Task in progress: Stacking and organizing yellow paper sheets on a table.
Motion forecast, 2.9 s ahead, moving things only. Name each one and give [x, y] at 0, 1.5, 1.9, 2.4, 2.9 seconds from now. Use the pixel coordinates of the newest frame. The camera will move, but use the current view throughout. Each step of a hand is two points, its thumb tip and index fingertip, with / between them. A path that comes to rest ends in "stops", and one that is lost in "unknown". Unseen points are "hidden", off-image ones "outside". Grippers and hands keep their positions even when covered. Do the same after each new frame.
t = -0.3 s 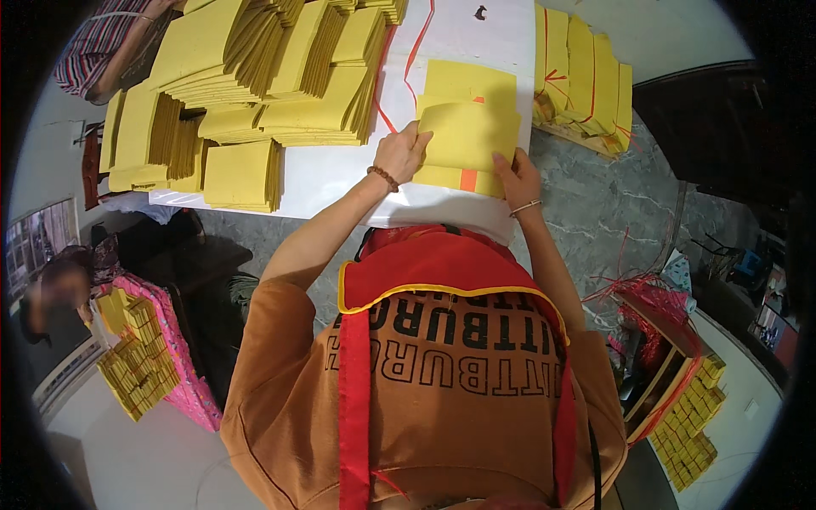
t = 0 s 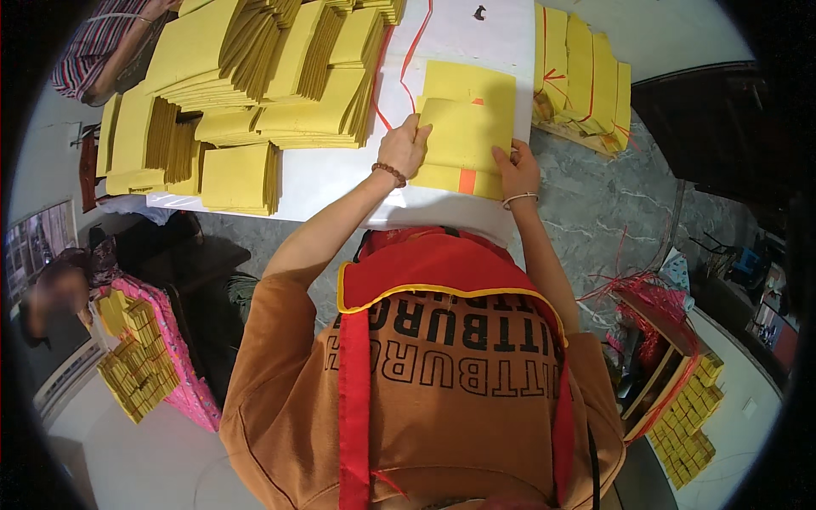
folded yellow paper sheet: [467, 134] [462, 137] [462, 133] [467, 133] [368, 150]
left hand: [430, 128]/[416, 132] [468, 166]/[470, 137] [473, 173]/[473, 134] [469, 168]/[482, 137] [366, 180]/[369, 156]
right hand: [493, 150]/[504, 144] [494, 165]/[519, 150] [500, 166]/[513, 150] [494, 172]/[495, 155] [496, 171]/[510, 148]

